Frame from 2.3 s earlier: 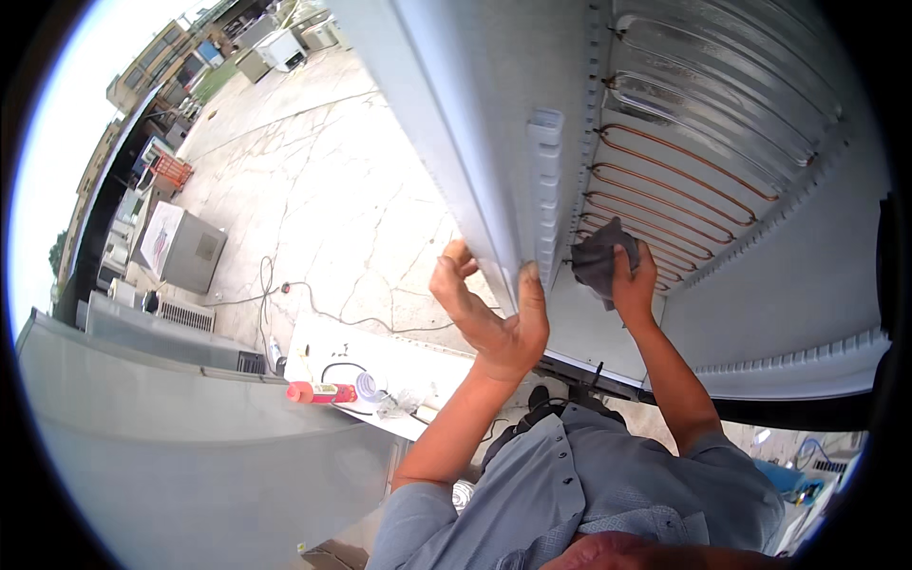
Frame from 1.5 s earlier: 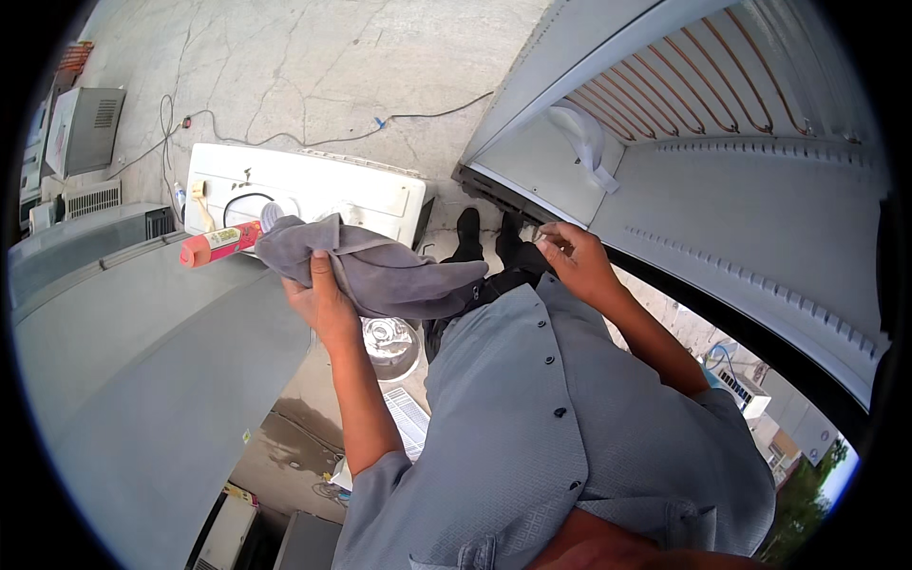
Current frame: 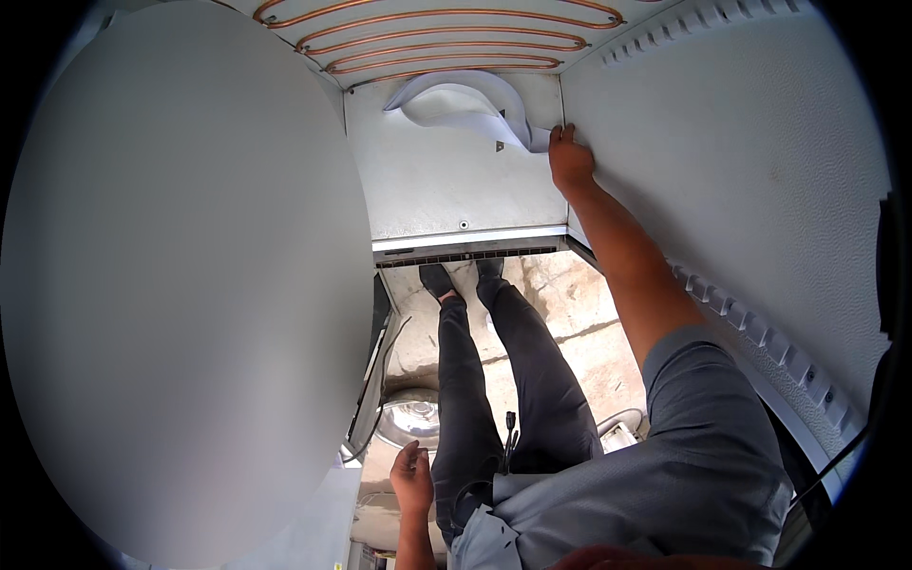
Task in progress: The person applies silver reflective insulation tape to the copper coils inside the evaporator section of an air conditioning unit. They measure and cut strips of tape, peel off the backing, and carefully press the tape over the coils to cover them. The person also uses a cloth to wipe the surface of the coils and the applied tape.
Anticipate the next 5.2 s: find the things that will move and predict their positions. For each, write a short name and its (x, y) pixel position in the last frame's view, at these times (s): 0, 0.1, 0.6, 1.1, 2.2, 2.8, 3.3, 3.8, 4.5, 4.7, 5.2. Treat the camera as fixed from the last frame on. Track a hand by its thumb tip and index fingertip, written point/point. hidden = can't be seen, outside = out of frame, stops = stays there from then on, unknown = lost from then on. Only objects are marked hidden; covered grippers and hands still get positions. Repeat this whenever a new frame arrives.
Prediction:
silver foil tape strip: (482, 124) (478, 125) (521, 120) (479, 212) outside outside outside outside outside outside outside
left hand: (425, 455)/(418, 444) (422, 453)/(414, 443) (428, 435)/(421, 421) (493, 421)/(459, 371) unknown
right hand: (562, 150)/(561, 134) (562, 148)/(562, 136) (582, 58)/(586, 57) (642, 251)/(616, 216) unknown

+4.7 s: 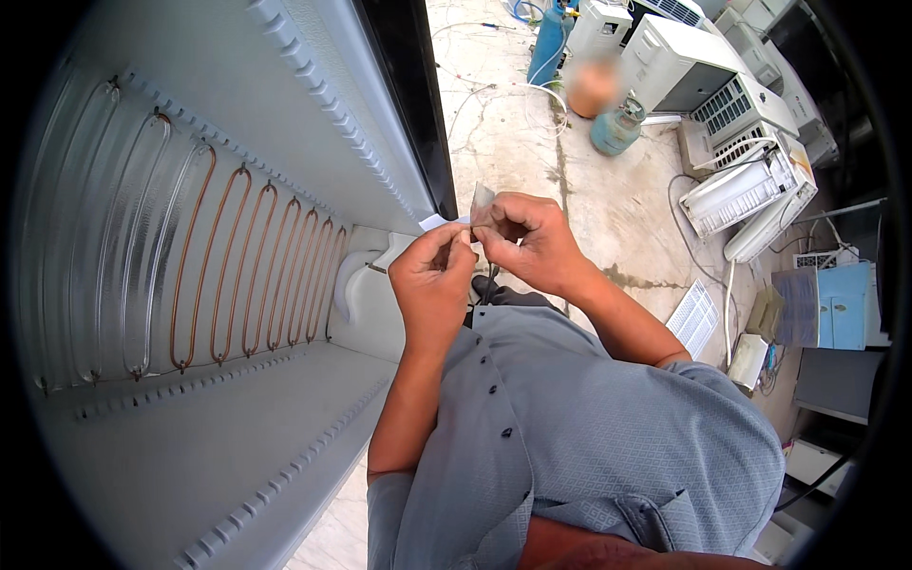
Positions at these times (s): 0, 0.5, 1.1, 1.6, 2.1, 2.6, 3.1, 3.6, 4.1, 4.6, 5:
silver foil tape strip: (477, 211) (465, 209) (423, 217) (338, 345) (340, 349) (313, 327) (304, 330) (313, 336) (324, 333) stops
left hand: (466, 235)/(467, 224) (455, 239)/(457, 228) (426, 249)/(419, 239) (332, 361)/(326, 357) (352, 362)/(348, 354) (330, 348)/(325, 342) (319, 351)/(315, 345) (321, 350)/(314, 343) (323, 343)/(318, 336) stops
right hand: (482, 235)/(501, 238) (475, 234)/(484, 236) (437, 239)/(439, 241) (334, 330)/(340, 327) (353, 345)/(354, 343) (333, 334)/(330, 332) (323, 338)/(320, 335) (328, 336)/(321, 334) (328, 328)/(327, 325) stops

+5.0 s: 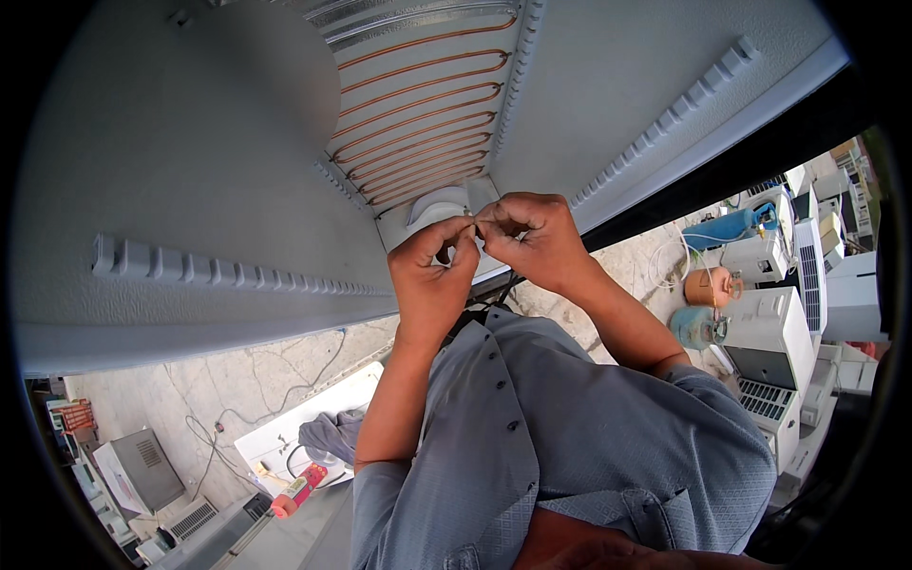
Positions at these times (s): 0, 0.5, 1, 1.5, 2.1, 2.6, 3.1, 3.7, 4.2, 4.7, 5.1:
silver foil tape strip: (477, 228) (476, 234) (473, 236) (470, 240) (472, 240) (473, 242) (473, 246) (491, 220) (550, 246) (588, 282) (620, 311)
white backing paper strip: hidden hidden hidden hidden hidden hidden hidden (449, 252) (473, 220) (486, 195) (438, 203)
left hand: (466, 231)/(469, 222) (464, 236)/(466, 229) (461, 237)/(463, 231) (459, 241)/(461, 233) (459, 243)/(461, 233) (464, 245)/(465, 233) (463, 248)/(464, 241) (425, 223)/(431, 223) (384, 180)/(394, 179) (335, 136)/(352, 130) (291, 151)/(305, 149)
right hand: (487, 228)/(487, 225) (483, 233)/(484, 236) (480, 236)/(479, 237) (475, 237)/(477, 241) (480, 240)/(482, 243) (483, 239)/(488, 245) (480, 244)/(482, 248) (515, 236)/(515, 237) (593, 270)/(587, 279) (629, 321)/(623, 327) (690, 345)/(683, 350)

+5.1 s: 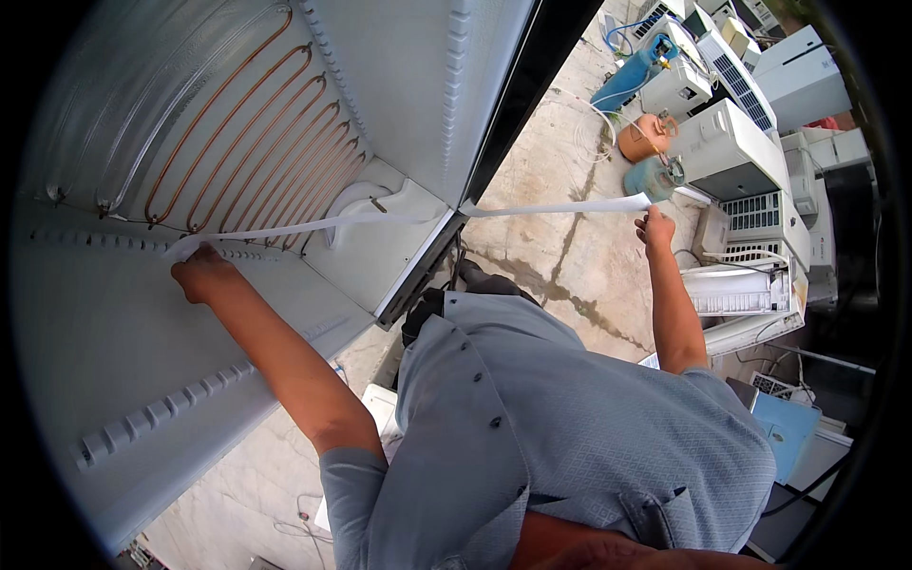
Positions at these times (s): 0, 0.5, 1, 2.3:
silver foil tape strip: (563, 208) (647, 187) (442, 232) (276, 242)
white backing paper strip: (306, 227) (340, 182) stops
left hand: (177, 261)/(189, 250) (338, 219)/(314, 209) (401, 239)/(398, 240) (230, 260)/(225, 272)
right hand: (650, 204)/(646, 212) (644, 190)/(644, 197) (431, 258)/(431, 247) (316, 264)/(307, 223)

